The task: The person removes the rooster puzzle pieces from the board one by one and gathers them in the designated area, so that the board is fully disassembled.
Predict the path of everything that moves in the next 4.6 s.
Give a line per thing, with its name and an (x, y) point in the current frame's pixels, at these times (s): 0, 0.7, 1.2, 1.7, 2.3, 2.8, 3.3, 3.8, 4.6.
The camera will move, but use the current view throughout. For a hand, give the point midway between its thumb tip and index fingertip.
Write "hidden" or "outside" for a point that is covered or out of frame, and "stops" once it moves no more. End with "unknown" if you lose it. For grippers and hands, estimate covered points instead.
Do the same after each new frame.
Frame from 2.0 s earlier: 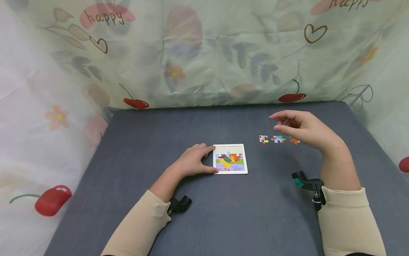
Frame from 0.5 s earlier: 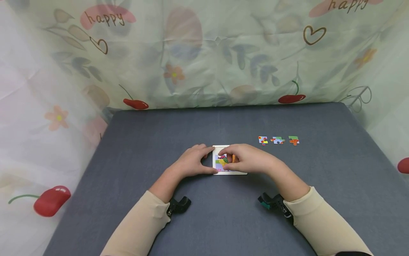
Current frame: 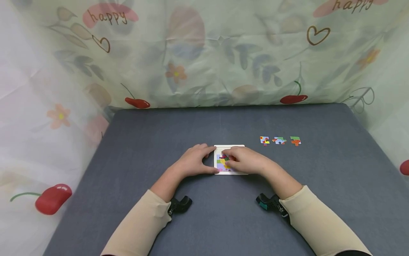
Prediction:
puzzle piece with purple tail feathers: (222, 159) (222, 158) (222, 157) (223, 157) (224, 152) (235, 141) (248, 136) (263, 133) (267, 143)
right hand: (223, 159) (223, 157) (223, 157) (224, 156) (228, 149) (238, 140) (250, 135) (264, 132) (267, 142)

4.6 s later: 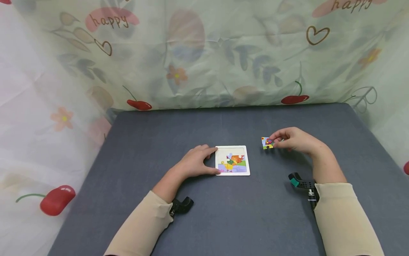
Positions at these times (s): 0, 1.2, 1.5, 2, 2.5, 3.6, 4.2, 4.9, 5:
puzzle piece with purple tail feathers: (268, 144) (268, 153) stops
right hand: (268, 142) (269, 152) (272, 143) (270, 131) (245, 145) (231, 156) stops

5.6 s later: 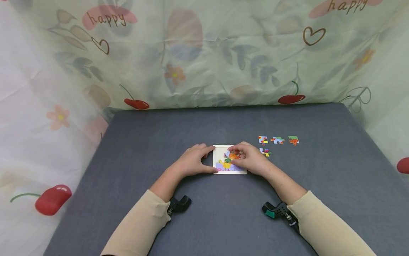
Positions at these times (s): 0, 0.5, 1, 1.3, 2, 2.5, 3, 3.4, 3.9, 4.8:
puzzle piece with green wing: (229, 158) (228, 158) (229, 157) (229, 157) (228, 157) (229, 153) (235, 146) (246, 139) (263, 133) (291, 136)
right hand: (229, 156) (229, 153) (230, 153) (229, 154) (229, 155) (229, 152) (236, 146) (248, 140) (265, 134) (291, 135)

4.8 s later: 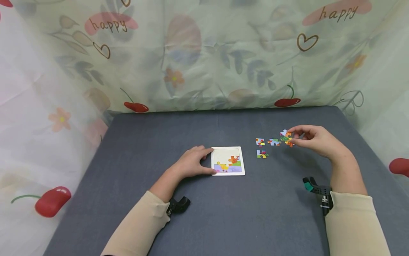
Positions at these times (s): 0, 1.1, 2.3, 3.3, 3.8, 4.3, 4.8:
puzzle piece with green wing: (286, 138) (277, 154) stops
right hand: (287, 136) (276, 153) (267, 140) (238, 158) stops

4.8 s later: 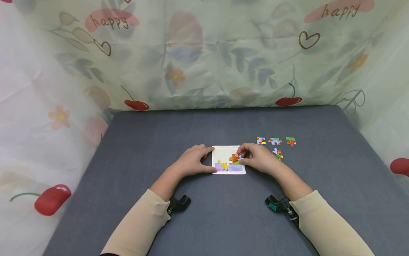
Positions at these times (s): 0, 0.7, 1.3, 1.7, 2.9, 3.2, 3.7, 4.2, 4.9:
puzzle piece with orange rooster chest: (236, 159) (236, 158) (236, 158) (237, 158) (249, 146) (262, 139) (282, 137) (294, 145) (293, 154)
right hand: (237, 157) (236, 157) (235, 157) (237, 159) (249, 147) (264, 138) (282, 134) (292, 142) (291, 146)

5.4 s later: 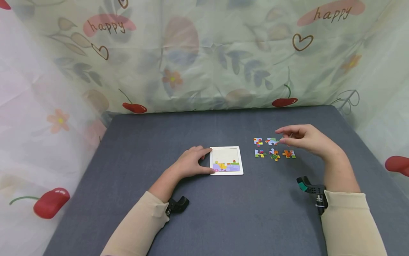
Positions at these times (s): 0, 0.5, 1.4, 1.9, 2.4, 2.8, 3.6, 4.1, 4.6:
right hand: (276, 137) (254, 143) (220, 162) (216, 166) stops

